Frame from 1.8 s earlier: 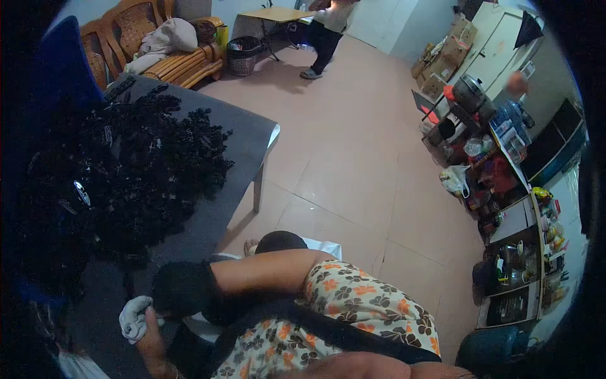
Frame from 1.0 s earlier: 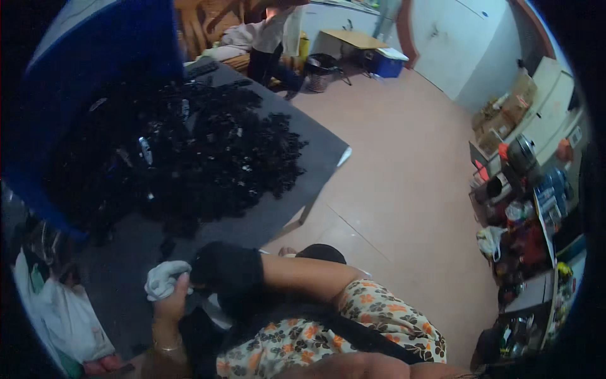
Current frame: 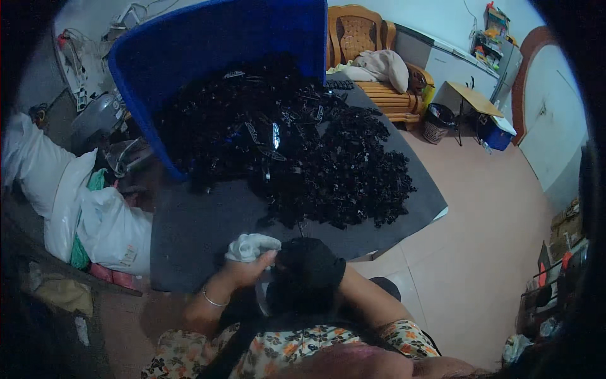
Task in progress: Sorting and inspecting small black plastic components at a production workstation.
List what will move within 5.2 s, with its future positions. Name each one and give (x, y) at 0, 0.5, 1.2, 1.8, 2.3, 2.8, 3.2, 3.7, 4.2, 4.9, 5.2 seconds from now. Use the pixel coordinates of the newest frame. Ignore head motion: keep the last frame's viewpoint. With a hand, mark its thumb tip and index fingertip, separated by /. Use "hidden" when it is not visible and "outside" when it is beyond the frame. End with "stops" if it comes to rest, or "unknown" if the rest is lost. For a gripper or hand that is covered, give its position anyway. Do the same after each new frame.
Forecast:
black plastic hair clip: hidden hidden hidden hidden (264, 191) (263, 226) (266, 230) (269, 229) (261, 245) (260, 239) (259, 240)
left hand: (274, 252)/(277, 246) (276, 251)/(277, 245) (269, 226)/(270, 208) (269, 183)/(271, 177) (254, 198)/(254, 184) (258, 231)/(258, 215) (266, 237)/(268, 219) (270, 238)/(273, 220) (256, 250)/(259, 232) (256, 246)/(256, 229) (256, 245)/(256, 228)
right hand: (285, 272)/(284, 264) (288, 274)/(284, 264) (284, 250)/(282, 227) (286, 238)/(285, 226) (288, 239)/(287, 223) (299, 228)/(298, 221) (296, 236)/(295, 226) (288, 231)/(284, 225) (274, 262)/(268, 248) (274, 257)/(270, 246) (273, 256)/(268, 243)

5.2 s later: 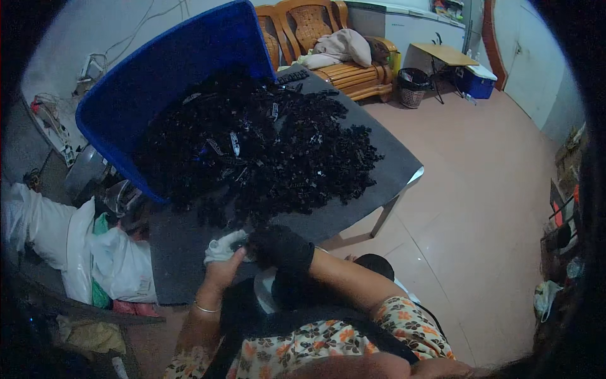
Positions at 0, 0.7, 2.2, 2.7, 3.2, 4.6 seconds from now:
black plastic hair clip: (242, 244) (247, 240) (247, 236) (251, 254) (246, 262) (245, 271)
left hand: (243, 249)/(240, 233) (245, 247)/(243, 231) (247, 245)/(243, 230) (254, 255)/(254, 245) (247, 265)/(246, 253) (246, 275)/(243, 264)
right hand: (256, 256)/(249, 245) (266, 263)/(258, 247) (269, 253)/(267, 242) (272, 257)/(267, 253) (270, 268)/(262, 264) (257, 271)/(253, 258)

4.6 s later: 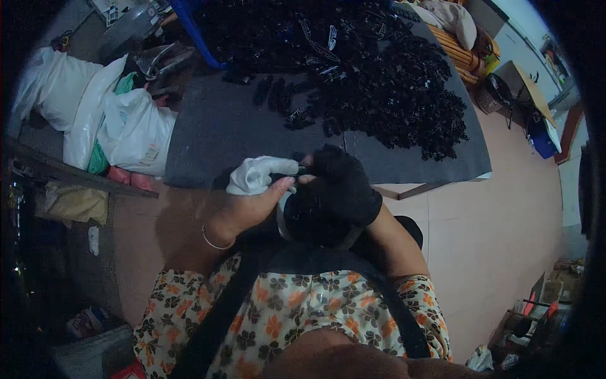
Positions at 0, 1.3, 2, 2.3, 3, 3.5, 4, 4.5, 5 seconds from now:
black plastic hair clip: (292, 173) (299, 138) (290, 151) (297, 166) hidden hidden hidden hidden hidden
black plastic hair clip: (277, 95) (277, 95) (277, 95) (277, 95) (276, 113) (292, 131) (294, 144) (299, 139) (308, 144)
left hand: (292, 178)/(292, 165) (297, 147)/(302, 129) (295, 156)/(294, 145) (297, 171)/(297, 155) (270, 119)/(272, 112) (286, 140)/(290, 124) (277, 153)/(282, 136) (282, 148)/(285, 129) (305, 156)/(311, 136)
right hand: (305, 179)/(307, 162) (323, 157)/(323, 148) (310, 164)/(313, 152) (314, 176)/(314, 162) (335, 138)/(341, 121) (339, 134)/(339, 122) (311, 158)/(310, 141) (308, 163)/(311, 151) (318, 164)/(326, 152)

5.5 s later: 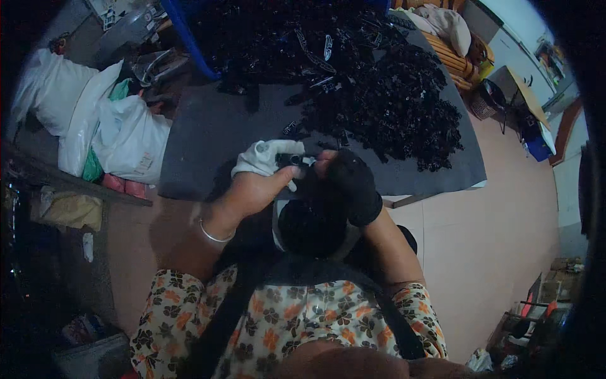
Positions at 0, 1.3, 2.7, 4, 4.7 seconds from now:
black plastic hair clip: (298, 99) (302, 99) (306, 141) hidden hidden
black plastic hair clip: (252, 99) (252, 99) (252, 99) hidden (304, 150)
left hand: (296, 167)/(300, 148) (297, 135)/(303, 116) (306, 147)/(312, 135) (272, 122)/(270, 108) (290, 136)/(305, 130)
right hand: (316, 176)/(318, 168) (326, 182)/(326, 165) (332, 154)/(334, 145) (325, 178)/(327, 165) (326, 169)/(329, 155)

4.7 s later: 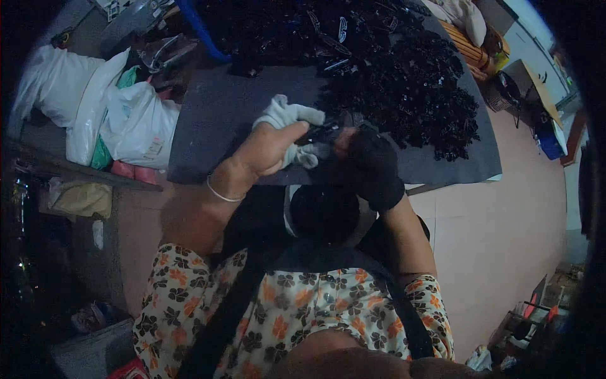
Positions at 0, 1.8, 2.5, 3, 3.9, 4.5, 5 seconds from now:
black plastic hair clip: hidden hidden (275, 72) (275, 72) (268, 80) (265, 84) (309, 127)
left hand: (308, 118)/(323, 112) (302, 55)/(301, 48) (327, 143)/(335, 128) (332, 142)/(337, 122) (297, 107)/(301, 85) (259, 89)/(264, 80) (302, 136)/(305, 120)
right hand: (344, 153)/(348, 139) (343, 129)/(347, 119) (348, 153)/(344, 137) (350, 153)/(351, 142) (338, 175)/(341, 160) (331, 147)/(334, 140) (341, 151)/(342, 138)

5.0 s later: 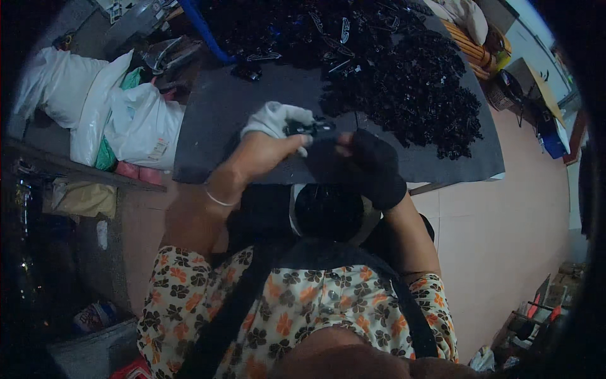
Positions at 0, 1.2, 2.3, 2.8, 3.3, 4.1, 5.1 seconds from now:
black plastic hair clip: hidden hidden (318, 140) (321, 137) (335, 151) hidden hidden
black plastic hair clip: hidden hidden (279, 82) (279, 82) (279, 82) (279, 82) (315, 136)
left hand: (302, 137)/(305, 120) (260, 85)/(253, 63) (315, 144)/(323, 126) (322, 148)/(325, 130) (335, 162)/(341, 141) (301, 148)/(304, 124) (316, 144)/(325, 124)
right hand: (342, 150)/(342, 137) (333, 149)/(337, 135) (339, 168)/(338, 148) (339, 164)/(343, 149) (340, 148)/(341, 153) (337, 174)/(336, 157) (332, 155)/(340, 140)

